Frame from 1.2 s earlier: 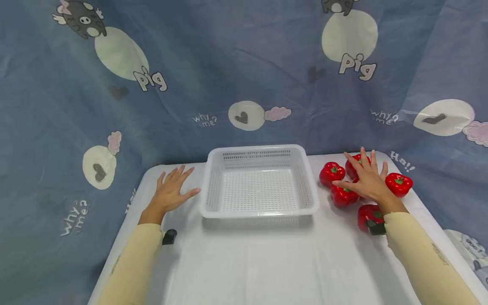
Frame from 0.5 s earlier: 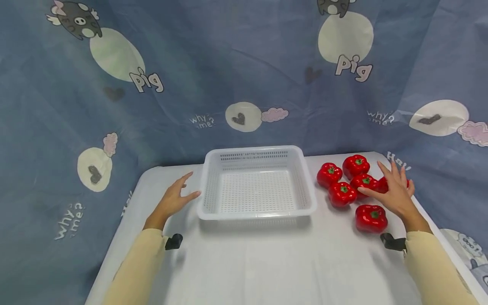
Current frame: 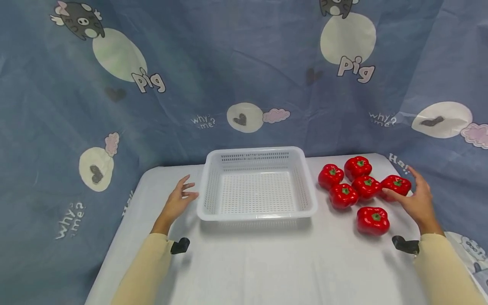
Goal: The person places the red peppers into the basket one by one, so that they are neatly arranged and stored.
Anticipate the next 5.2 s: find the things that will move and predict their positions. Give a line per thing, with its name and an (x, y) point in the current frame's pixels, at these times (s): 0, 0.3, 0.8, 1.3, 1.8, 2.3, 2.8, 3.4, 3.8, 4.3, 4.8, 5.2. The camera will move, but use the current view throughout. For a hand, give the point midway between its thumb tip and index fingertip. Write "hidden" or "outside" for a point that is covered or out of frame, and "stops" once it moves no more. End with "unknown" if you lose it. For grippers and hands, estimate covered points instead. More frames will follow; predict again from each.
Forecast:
red bell pepper: (395, 186) (395, 186) (395, 186) (395, 186) (395, 187) (396, 186) (398, 179) (391, 165) (378, 159) (355, 157) (330, 156) (310, 154)
left hand: (187, 183) (189, 186) (194, 191) stops
right hand: (389, 178) (393, 180) (394, 184) (391, 184) (392, 185) (393, 184) (398, 177) (391, 161) (377, 155) (353, 151) (330, 150) (311, 149)

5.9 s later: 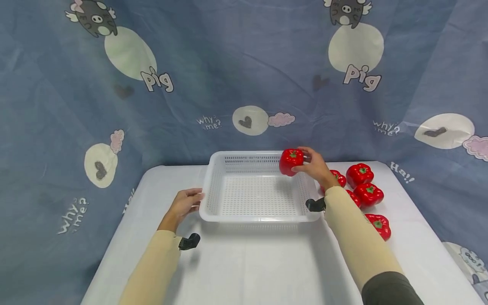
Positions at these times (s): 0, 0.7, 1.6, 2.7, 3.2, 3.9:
red bell pepper: (291, 162) (274, 166) (252, 167) (230, 174) stops
right hand: (289, 158) (270, 162) (248, 163) (226, 170) (225, 169) (234, 170)

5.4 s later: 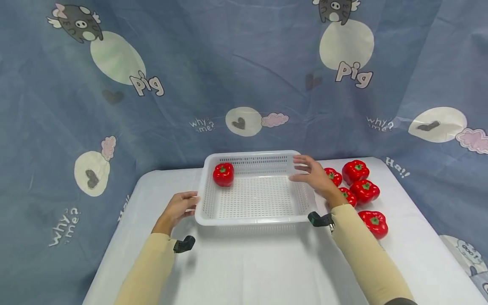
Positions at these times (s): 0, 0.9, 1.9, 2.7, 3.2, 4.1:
right hand: (284, 166) (327, 166) (357, 172) (361, 182) (358, 188) (358, 187)

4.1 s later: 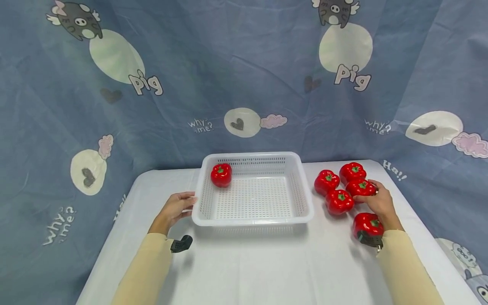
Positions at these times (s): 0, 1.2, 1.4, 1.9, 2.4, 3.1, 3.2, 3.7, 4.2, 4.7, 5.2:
red bell pepper: (361, 190) (356, 181) (354, 179) (347, 173) (333, 166) (309, 162) (305, 162) (292, 160) (277, 163) (267, 166) (259, 169)
right hand: (355, 189) (354, 178) unknown

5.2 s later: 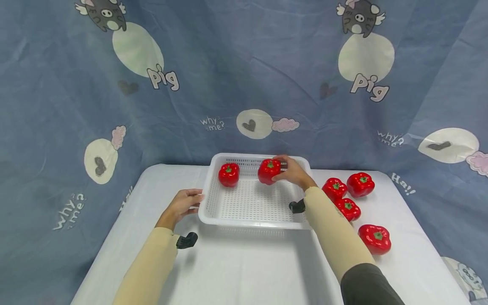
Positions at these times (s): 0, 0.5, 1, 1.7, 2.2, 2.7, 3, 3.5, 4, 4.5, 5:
red bell pepper: (269, 171) (262, 173) (254, 174) stops
right hand: (266, 168) (257, 171) (248, 171) (246, 172) (247, 171) (252, 170) (256, 169) (269, 166) (285, 167) (303, 169) (315, 171)

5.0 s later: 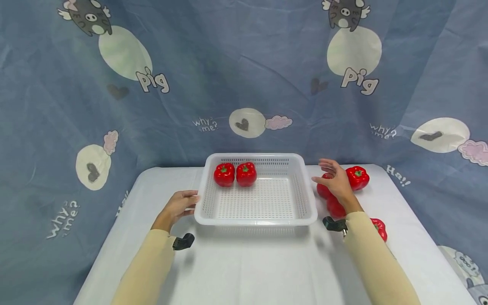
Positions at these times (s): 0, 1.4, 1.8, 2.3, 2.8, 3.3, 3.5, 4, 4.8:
red bell pepper: (325, 186) (329, 185) (329, 185) (329, 184) (327, 180) (326, 174) (327, 172) (326, 166) (309, 161)
right hand: (309, 168) (325, 179) (323, 182) (324, 182) (322, 177) (322, 171) (323, 168) (321, 162) (305, 157)

